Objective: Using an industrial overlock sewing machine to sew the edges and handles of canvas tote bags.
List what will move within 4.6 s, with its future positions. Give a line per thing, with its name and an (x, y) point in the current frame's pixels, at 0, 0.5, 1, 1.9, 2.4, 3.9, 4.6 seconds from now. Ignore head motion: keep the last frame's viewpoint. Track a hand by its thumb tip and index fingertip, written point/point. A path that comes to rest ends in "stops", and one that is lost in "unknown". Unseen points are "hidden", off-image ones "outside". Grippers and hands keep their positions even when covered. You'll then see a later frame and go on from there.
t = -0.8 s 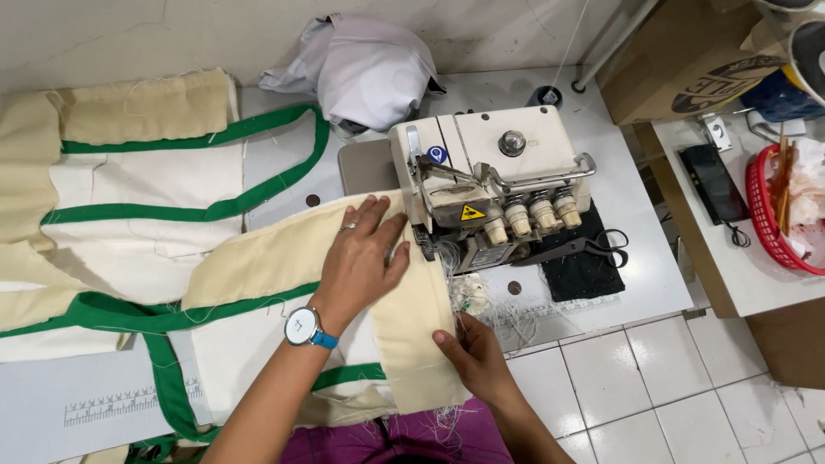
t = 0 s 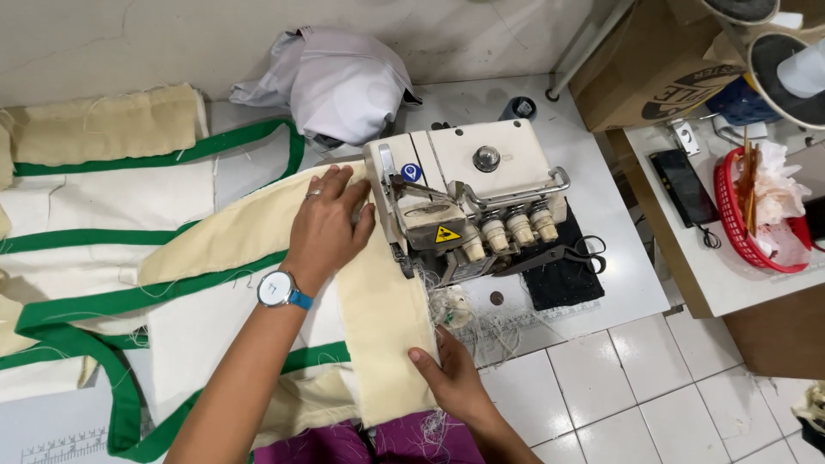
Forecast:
cream and white canvas tote bag with green handles: (286, 309) (283, 285) (281, 275) (252, 240) (238, 261) (306, 397) (313, 379)
left hand: (369, 207)/(367, 182) (351, 164)/(353, 148) (411, 339)/(411, 324) (381, 248)/(379, 231) (380, 254)/(366, 214) (388, 284)/(393, 269) (388, 272)/(389, 245)
right hand: (410, 350)/(404, 325) (408, 331)/(400, 326) (419, 342)/(408, 339) (421, 337)/(422, 332) (324, 345)/(315, 320) (416, 389)/(398, 377) (423, 374)/(405, 360)

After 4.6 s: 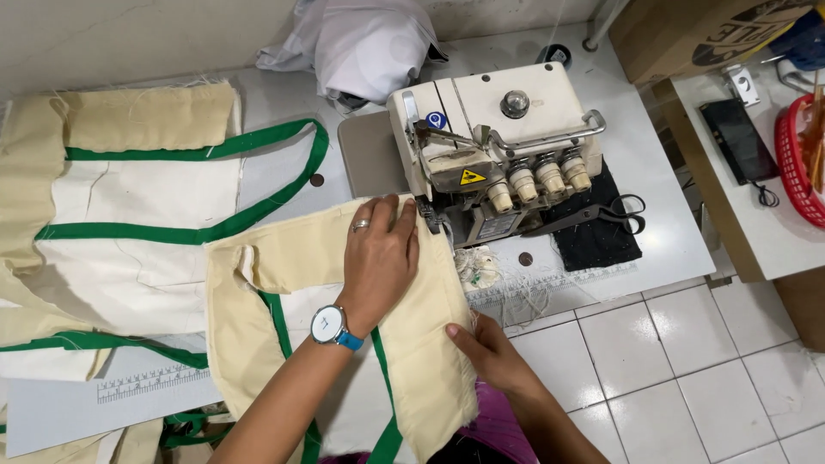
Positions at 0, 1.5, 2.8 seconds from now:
cream and white canvas tote bag with green handles: (342, 329) (334, 294) (318, 232)
left hand: (411, 227)/(412, 201) (429, 282)/(419, 250) (445, 274)/(428, 242)
right hand: (447, 327)/(429, 315) (452, 346)/(439, 331) (441, 292)/(432, 299)

